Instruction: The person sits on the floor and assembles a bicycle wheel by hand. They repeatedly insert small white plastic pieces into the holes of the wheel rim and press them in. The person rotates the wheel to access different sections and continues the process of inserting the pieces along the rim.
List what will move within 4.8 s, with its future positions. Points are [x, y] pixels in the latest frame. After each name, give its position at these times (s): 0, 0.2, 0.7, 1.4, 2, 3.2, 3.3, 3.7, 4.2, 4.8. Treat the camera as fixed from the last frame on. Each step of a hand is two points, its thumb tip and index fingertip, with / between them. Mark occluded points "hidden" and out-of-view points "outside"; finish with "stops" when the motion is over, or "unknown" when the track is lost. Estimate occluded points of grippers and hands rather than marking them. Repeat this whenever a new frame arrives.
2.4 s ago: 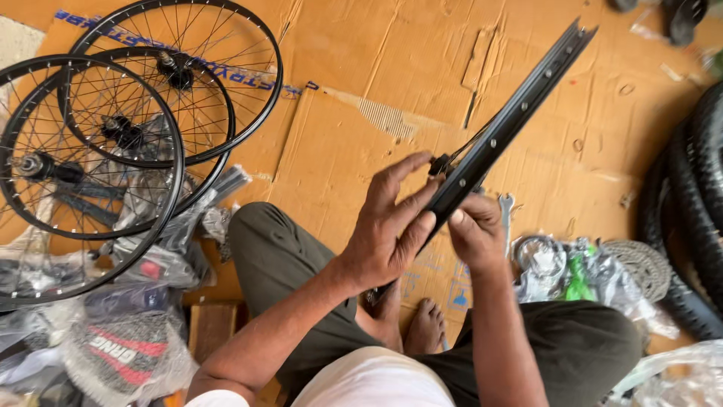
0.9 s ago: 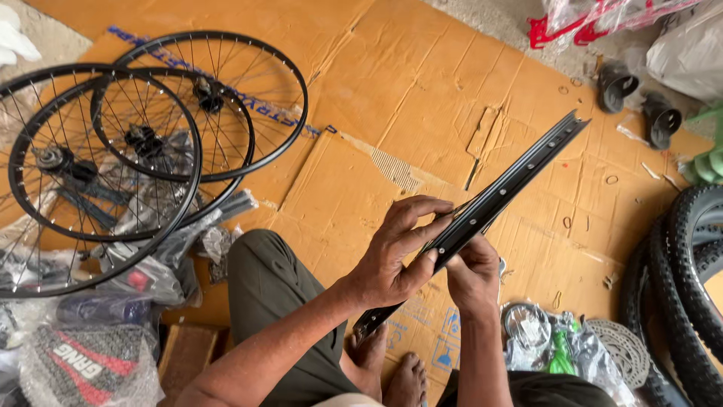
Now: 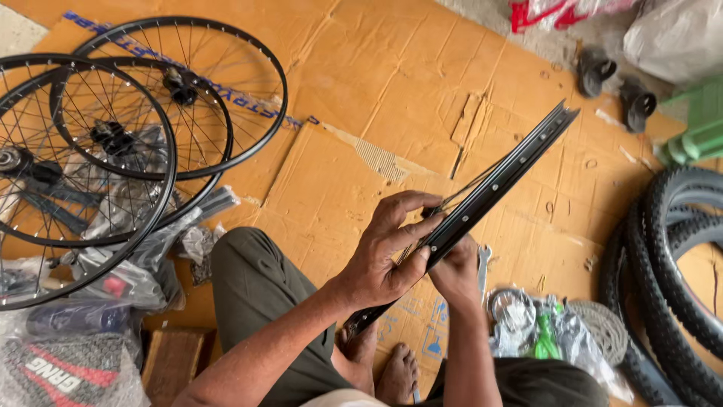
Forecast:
black spoked bicycle wheel: [463, 219] [464, 225] [462, 227] [463, 228] [467, 230] [501, 246] [502, 251] [503, 253] [511, 254] [505, 249]
small round silver spoke key: hidden hidden hidden hidden hidden [441, 275] [433, 285] [436, 285] [438, 294] [443, 308]
left hand: [428, 251]/[444, 220] [426, 252]/[444, 222] [428, 256]/[444, 225] [431, 257]/[447, 227] [434, 260]/[449, 229] [435, 274]/[449, 241] [433, 274]/[446, 245] [430, 277]/[445, 249] [443, 282]/[456, 253] [444, 287]/[457, 260]
right hand: [420, 257]/[429, 242] [431, 250]/[436, 242] [421, 251]/[428, 238] [418, 244]/[423, 243] [438, 261]/[454, 247] [443, 275]/[432, 263] [445, 287]/[437, 266] [439, 315]/[447, 297] [428, 288]/[437, 268] [441, 319]/[453, 291]

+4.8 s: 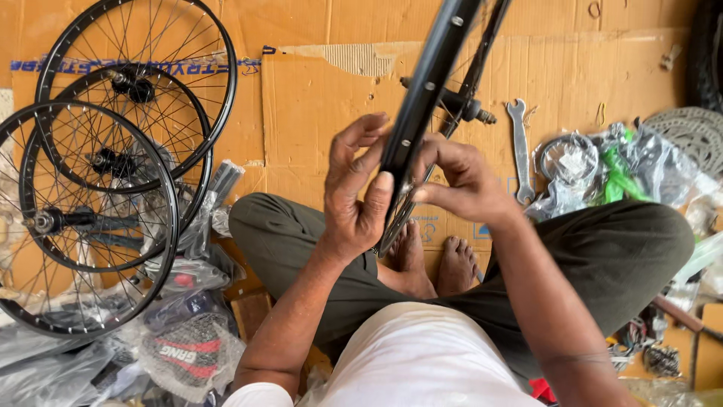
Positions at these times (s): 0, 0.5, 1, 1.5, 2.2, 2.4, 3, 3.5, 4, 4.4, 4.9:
black spoked bicycle wheel: [443, 99] [422, 118] [407, 98] [408, 94] [415, 88] [420, 88] [423, 88] [421, 97] [409, 118] [412, 123] [421, 124]
small round silver spoke key: [409, 192] hidden hidden hidden hidden hidden hidden hidden [446, 141] hidden hidden
left hand: [387, 176]/[394, 138] [388, 199]/[380, 163] [393, 194]/[385, 161] [398, 194]/[387, 161] [404, 196]/[392, 163] [406, 197]/[397, 163] [407, 199]/[402, 165] [399, 189]/[396, 157] [382, 190]/[375, 147] [378, 194]/[378, 150] [382, 200]/[384, 156]
right hand: [409, 204]/[416, 169] [426, 170]/[430, 148] [421, 162]/[424, 138] [439, 171]/[444, 151] [440, 171]/[447, 155] [428, 168]/[431, 146] [449, 175]/[444, 155] [422, 151]/[432, 135] [431, 158]/[440, 138] [414, 165]/[400, 158] [390, 185]/[389, 156]

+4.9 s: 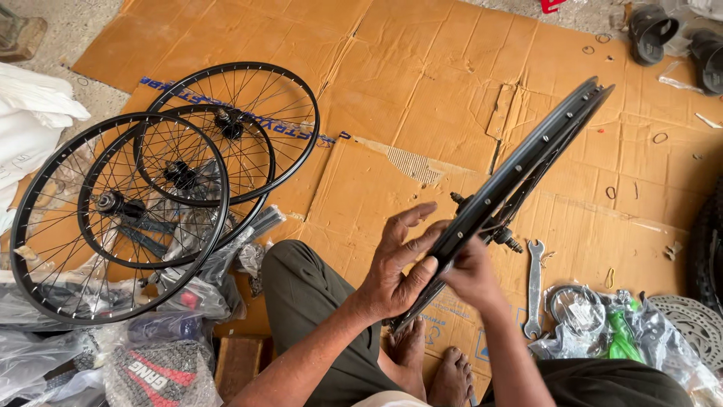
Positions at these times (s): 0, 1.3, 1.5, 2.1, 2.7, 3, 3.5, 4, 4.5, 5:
black spoked bicycle wheel: [480, 213] [475, 201] [473, 202] [462, 202] [457, 201] [455, 203] [452, 204] [457, 203] [463, 210] [463, 210]
left hand: [435, 261]/[446, 228] [430, 257]/[424, 243] [425, 260]/[427, 249] [424, 269]/[421, 257] [418, 271]/[414, 258] [419, 273]/[414, 261] [418, 275]/[413, 264] stops
right hand: [430, 263]/[433, 241] [432, 232]/[440, 212] [457, 248]/[451, 219] [453, 245]/[443, 232] [424, 243]/[432, 230] [425, 246]/[430, 231] [439, 246]/[431, 241] [426, 246]/[436, 236] [423, 258]/[427, 239] [453, 255]/[431, 237]

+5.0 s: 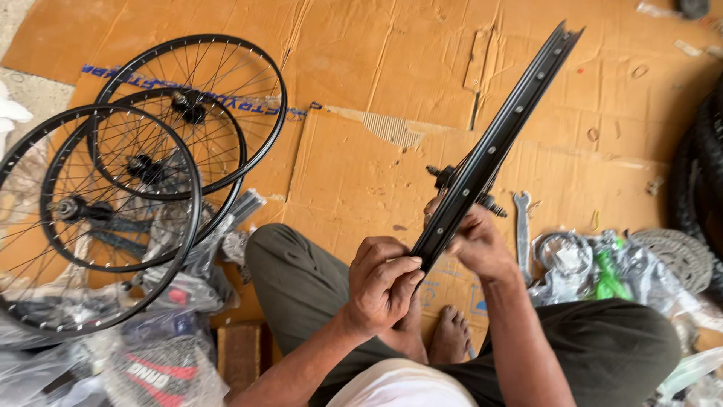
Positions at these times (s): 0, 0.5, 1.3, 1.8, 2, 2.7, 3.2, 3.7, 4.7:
black spoked bicycle wheel: [465, 189] [491, 194] [507, 198] [498, 199] [498, 198] [507, 200] [514, 203] [513, 205] [512, 209]
left hand: [422, 268]/[418, 257] [435, 268]/[437, 255] [418, 261]/[421, 252] [412, 260]/[413, 249] [415, 262]/[414, 249] [411, 265]/[407, 251] [403, 265]/[407, 255] [402, 272]/[405, 261] [399, 271]/[402, 261]
right hand: [457, 236]/[433, 217] [457, 232]/[455, 206] [432, 262]/[420, 248] [422, 266]/[420, 240] [423, 278]/[419, 247] [443, 256]/[431, 246] [429, 257]/[410, 252] [428, 290]/[433, 267] [426, 262]/[412, 256]

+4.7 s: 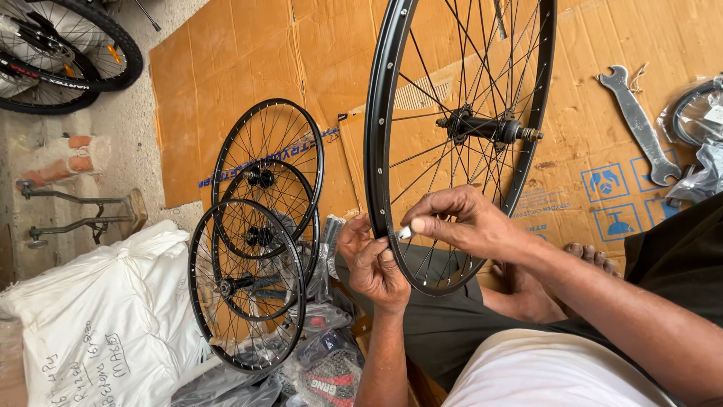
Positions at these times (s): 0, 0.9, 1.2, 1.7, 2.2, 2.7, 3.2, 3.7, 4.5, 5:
black spoked bicycle wheel: [472, 127] [459, 139] [435, 141] [433, 144] [417, 136] [381, 184] [362, 179] [359, 183] [386, 163] [365, 182]
small round silver spoke key: [404, 233] [430, 228] [419, 223] [417, 231] [429, 222] hidden hidden hidden hidden hidden
left hand: [390, 251]/[391, 239] [407, 244]/[398, 234] [397, 242]/[393, 234] [405, 242]/[398, 233] [399, 238]/[394, 227] [391, 245]/[369, 218] [385, 241]/[363, 218] [381, 240]/[360, 217] [398, 233]/[390, 207] [369, 233]/[354, 197]
right hand: [415, 227]/[407, 225] [436, 240]/[420, 214] [430, 230]/[419, 216] [424, 232]/[415, 215] [426, 232]/[419, 210] [442, 230]/[427, 194] [443, 201]/[446, 182] [443, 212]/[440, 195] [433, 173]/[422, 166] [407, 204]/[397, 190]

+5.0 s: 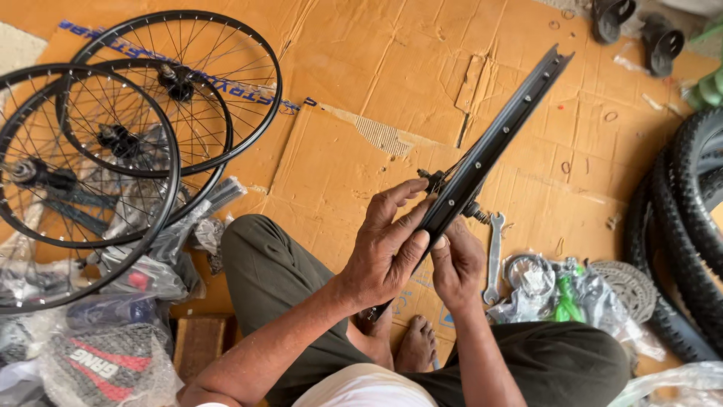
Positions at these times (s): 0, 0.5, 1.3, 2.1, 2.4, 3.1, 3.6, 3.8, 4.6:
black spoked bicycle wheel: [461, 194] [494, 202] [491, 198] [495, 204] [504, 202] [517, 198] [456, 190] [469, 197] [497, 183]
small round silver spoke key: hidden hidden [429, 225] [443, 230] [483, 219] [486, 204] [492, 193] [520, 191] hidden
left hand: [425, 236]/[434, 199] [427, 238]/[438, 205] [426, 227]/[438, 201] [447, 221]/[453, 217] [468, 211]/[472, 209] [473, 196]/[476, 197] [482, 186]/[481, 190] [510, 182]/[507, 188] [512, 133]/[490, 139]
right hand: [433, 233]/[432, 217] [425, 242]/[441, 217] [419, 234]/[421, 211] [453, 246]/[457, 234] [397, 319]/[399, 294] [428, 285]/[425, 269] [403, 283]/[405, 268] [400, 282]/[411, 274] [408, 262]/[420, 253]

